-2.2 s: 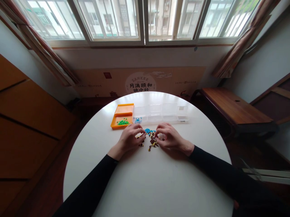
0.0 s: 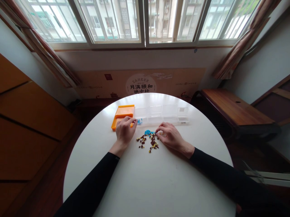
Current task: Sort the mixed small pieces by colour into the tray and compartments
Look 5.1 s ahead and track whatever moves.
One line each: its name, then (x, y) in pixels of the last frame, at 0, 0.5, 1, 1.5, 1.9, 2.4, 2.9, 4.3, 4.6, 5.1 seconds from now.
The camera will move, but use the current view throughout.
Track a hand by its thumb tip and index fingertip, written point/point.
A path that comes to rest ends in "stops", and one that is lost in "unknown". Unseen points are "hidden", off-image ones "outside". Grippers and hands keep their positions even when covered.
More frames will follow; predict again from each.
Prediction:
left hand: (136, 120)/(136, 121) (137, 121)/(137, 121) (147, 133)/(148, 132) (151, 136)/(152, 136) (150, 136)/(150, 135) (150, 135)/(150, 135) (150, 135)/(150, 135) (143, 130)/(143, 131) (144, 133)/(143, 134) (145, 135)/(145, 135)

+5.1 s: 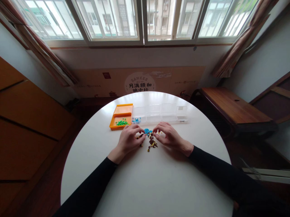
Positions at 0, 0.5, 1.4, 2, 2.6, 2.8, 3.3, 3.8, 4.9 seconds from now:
small blue piece: hidden hidden (150, 132) (151, 132) (151, 132) (151, 132) (139, 120) hidden hidden
left hand: (144, 134)/(144, 134) (143, 134)/(144, 135) (148, 132)/(147, 134) (151, 134)/(150, 137) (151, 135)/(151, 135) (151, 135)/(151, 135) (138, 121)/(138, 122) (137, 122)/(138, 124) (146, 132)/(147, 132)

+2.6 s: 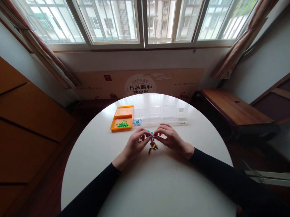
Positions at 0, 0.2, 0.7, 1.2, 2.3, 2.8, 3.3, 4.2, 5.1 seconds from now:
small blue piece: (152, 134) (152, 134) (140, 122) hidden hidden hidden hidden hidden hidden
left hand: (152, 137)/(152, 137) (152, 137)/(152, 137) (139, 123)/(139, 124) (138, 124)/(139, 125) (147, 134)/(148, 133) (152, 135)/(152, 136) stops

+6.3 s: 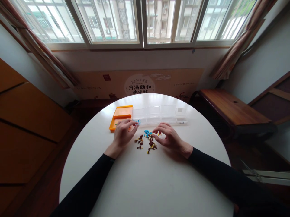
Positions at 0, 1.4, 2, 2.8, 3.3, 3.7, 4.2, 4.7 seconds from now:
small blue piece: hidden (151, 134) (151, 134) (152, 134) (151, 134) (151, 134) (151, 134) (138, 121)
left hand: (137, 125)/(138, 125) (151, 137)/(152, 136) (151, 137)/(151, 136) (151, 137)/(151, 136) (151, 137)/(151, 136) (151, 137)/(151, 136) (151, 136)/(150, 136) (137, 121)/(137, 121)

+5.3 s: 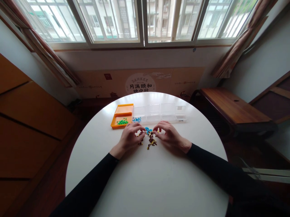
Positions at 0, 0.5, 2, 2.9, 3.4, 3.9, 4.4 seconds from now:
small blue piece: hidden (147, 130) (151, 133) (138, 120) hidden hidden hidden
left hand: (145, 131)/(145, 132) (146, 132)/(146, 134) (150, 135)/(150, 133) (138, 121)/(137, 118) (145, 130)/(146, 129) stops

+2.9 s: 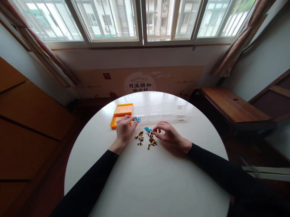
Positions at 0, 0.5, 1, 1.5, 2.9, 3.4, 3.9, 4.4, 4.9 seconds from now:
small blue piece: hidden hidden hidden (146, 128) (151, 130) (152, 130) (137, 118) hidden hidden
left hand: (137, 121)/(137, 118) (145, 130)/(146, 129) (145, 130)/(145, 130) (146, 129)/(145, 130) (151, 134)/(150, 133) (151, 134)/(150, 133) (135, 118)/(135, 116) (144, 128)/(144, 128) (144, 128)/(144, 130)

